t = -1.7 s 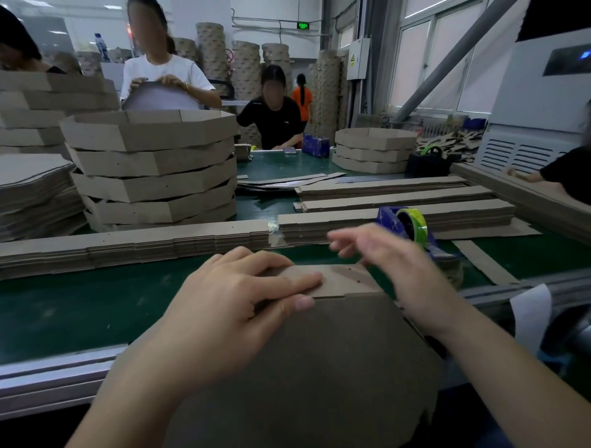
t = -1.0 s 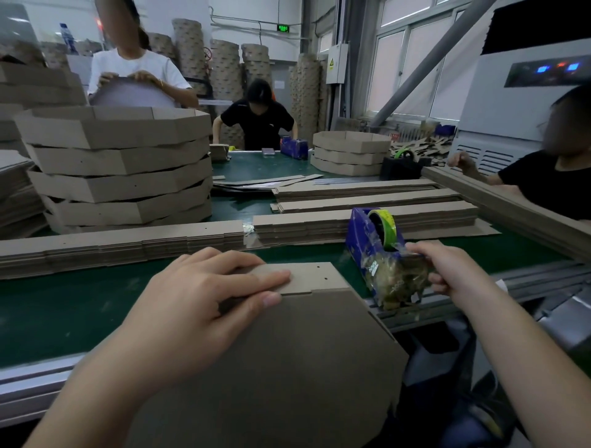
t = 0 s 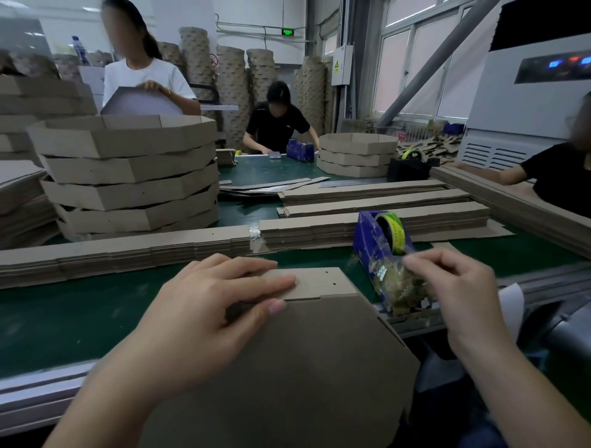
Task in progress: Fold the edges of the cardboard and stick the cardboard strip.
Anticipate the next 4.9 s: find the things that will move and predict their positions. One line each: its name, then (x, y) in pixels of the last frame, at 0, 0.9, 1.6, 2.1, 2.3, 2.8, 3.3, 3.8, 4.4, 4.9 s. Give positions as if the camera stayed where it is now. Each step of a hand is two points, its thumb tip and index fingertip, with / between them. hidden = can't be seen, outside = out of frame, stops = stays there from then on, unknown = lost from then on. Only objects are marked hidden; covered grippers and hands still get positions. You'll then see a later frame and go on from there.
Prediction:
octagonal cardboard tray: (286, 362) (256, 376) (262, 380) (271, 378) (280, 375) (276, 379) (263, 380) (276, 374) (285, 372) (290, 362)
piece of clear tape: (397, 261) (281, 305) (290, 310) (275, 303) (281, 304) (257, 307) (170, 346) hidden hidden hidden
left hand: (283, 298)/(305, 279) (269, 305)/(283, 293) (310, 294)/(294, 300) (294, 323)/(298, 291) (294, 341)/(307, 281) (277, 327)/(291, 276) (203, 348)/(222, 289) (287, 325)/(306, 301) (295, 319)/(312, 297) (295, 314)/(311, 291)
right hand: (400, 258)/(403, 266) (284, 296)/(276, 328) (295, 326)/(276, 334) (372, 277)/(349, 292) (343, 265)/(326, 297) (334, 279)/(332, 312) (304, 284)/(301, 284) (308, 270)/(289, 273) (414, 249)/(414, 256) (416, 248)/(422, 254)

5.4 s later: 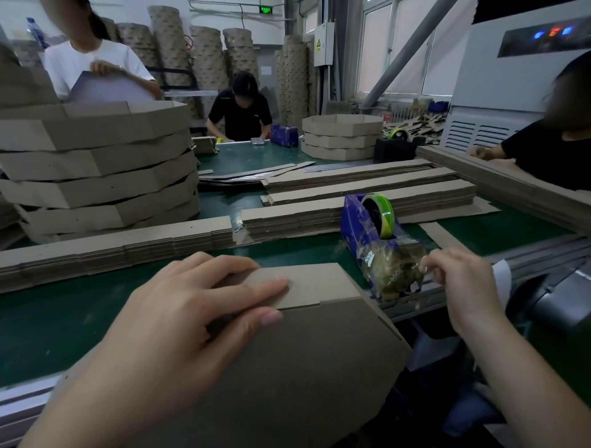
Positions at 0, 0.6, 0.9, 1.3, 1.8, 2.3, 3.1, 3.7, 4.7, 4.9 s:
octagonal cardboard tray: (272, 362) (257, 365) (249, 368) (246, 373) (236, 380) (252, 373) (259, 363) (257, 361) (264, 355) (267, 354)
piece of clear tape: (416, 266) (292, 295) (283, 285) (272, 308) (269, 308) (258, 301) hidden hidden hidden hidden
piece of clear tape: hidden hidden hidden hidden hidden hidden hidden hidden (415, 261) (431, 270)
left hand: (272, 308)/(292, 283) (269, 301)/(274, 293) (261, 308)/(273, 292) (256, 312)/(286, 293) (295, 287)/(268, 287) (270, 337)/(272, 291) (212, 327)/(230, 268) (268, 294)/(296, 277) (274, 292)/(297, 275) (279, 291)/(294, 276)
right hand: (419, 256)/(428, 276) (288, 316)/(294, 312) (278, 295)/(268, 322) (276, 314)/(258, 333) (266, 325)/(254, 336) (332, 261)/(321, 259) (328, 263)/(313, 259) (422, 216)/(417, 231) (423, 254)/(435, 266) (436, 262)/(440, 281)

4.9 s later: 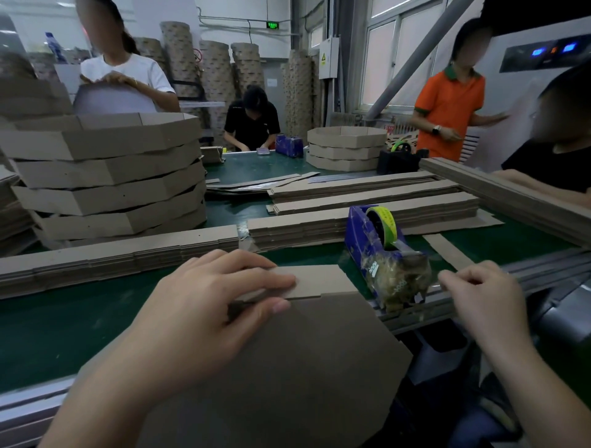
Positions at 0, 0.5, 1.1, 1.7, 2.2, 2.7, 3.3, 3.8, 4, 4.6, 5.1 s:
octagonal cardboard tray: (275, 360) (268, 364) (257, 365) (257, 364) (264, 353) (254, 330) (251, 323) hidden hidden hidden (347, 333)
long creased cardboard strip: (362, 208) (362, 208) (362, 208) (362, 208) (362, 208) (360, 203) (327, 191) hidden hidden hidden (478, 203)
piece of clear tape: (434, 282) (292, 295) (282, 304) (285, 305) (266, 291) (252, 275) hidden hidden hidden hidden hidden
left hand: (288, 299)/(302, 285) (279, 305)/(287, 292) (271, 306)/(296, 294) (304, 296)/(285, 302) (279, 323)/(280, 281) (274, 307)/(276, 266) (274, 306)/(278, 258) unknown
right hand: (439, 274)/(443, 293) (296, 310)/(285, 320) (287, 325)/(273, 330) (279, 335)/(293, 375) (307, 208)/(311, 224) (292, 228)/(296, 213) (284, 191)/(287, 180) unknown

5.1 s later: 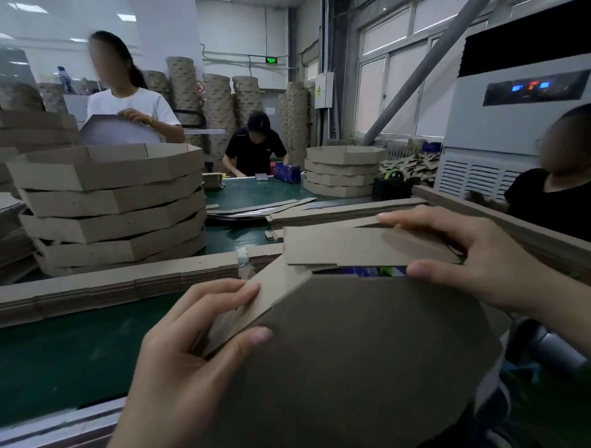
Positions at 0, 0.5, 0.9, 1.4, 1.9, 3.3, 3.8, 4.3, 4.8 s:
long creased cardboard strip: (452, 254) (422, 271) (418, 279) (411, 286) (405, 289) (416, 292) (427, 299) (416, 285) (421, 297)
piece of clear tape: hidden hidden hidden hidden hidden hidden (418, 298) (388, 310) (377, 317)
left hand: (269, 333)/(267, 292) (261, 359)/(263, 322) (266, 367)/(265, 325) (270, 375)/(266, 333) (338, 319)/(353, 296) (345, 318)/(360, 298) (353, 318)/(366, 299) (363, 320)/(365, 311) (363, 326)/(365, 313)
right hand: (409, 272)/(378, 218) (406, 285)/(368, 244) (403, 298)/(366, 265) (394, 305)/(359, 271) (383, 322)/(350, 282) (401, 268)/(404, 270) (423, 301)/(435, 320) (408, 312)/(386, 310) (379, 326)/(362, 345)

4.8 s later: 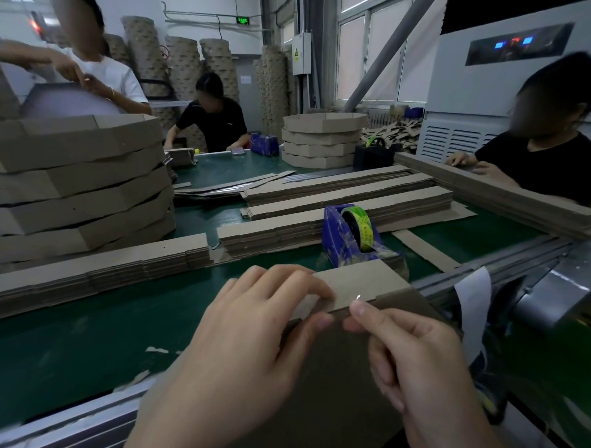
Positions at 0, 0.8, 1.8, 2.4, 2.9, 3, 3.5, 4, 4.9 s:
octagonal cardboard tray: (319, 368) (306, 372) (302, 390) (309, 381) (306, 377) (307, 375) (300, 373) stops
long creased cardboard strip: (397, 289) (379, 291) (372, 294) (314, 298) (329, 295) (331, 293) (344, 297) (342, 297) (350, 295)
piece of clear tape: (351, 301) (335, 332) hidden hidden hidden hidden hidden hidden hidden
piece of clear tape: hidden hidden hidden hidden hidden hidden hidden (378, 241) (362, 244)
left hand: (333, 314)/(338, 297) (357, 299)/(328, 308) (360, 314)/(356, 259) (269, 394)/(252, 280) (316, 344)/(295, 269) (312, 339)/(292, 270) (336, 340)/(312, 262) (339, 345)/(309, 262) (332, 340)/(315, 236)
right hand: (352, 313)/(334, 333) (341, 333)/(321, 344) (390, 271)/(374, 268) (420, 277)/(387, 276) (438, 264)/(403, 269) (428, 244)/(409, 251) (378, 243)/(377, 253) (386, 240)/(394, 245) (368, 231)/(368, 251)

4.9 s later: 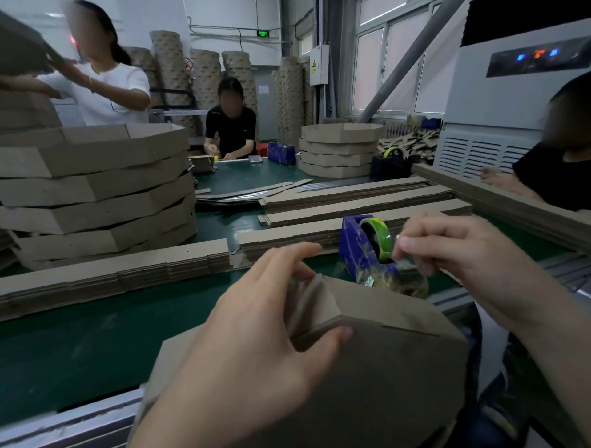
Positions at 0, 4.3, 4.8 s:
long creased cardboard strip: (379, 305) (384, 323) (381, 321)
piece of clear tape: (388, 256) (326, 316) (322, 316)
left hand: (361, 348)/(344, 246) (371, 356)/(331, 312) unknown
right hand: (394, 244)/(393, 262) (330, 319)/(338, 323) (338, 316)/(342, 315)

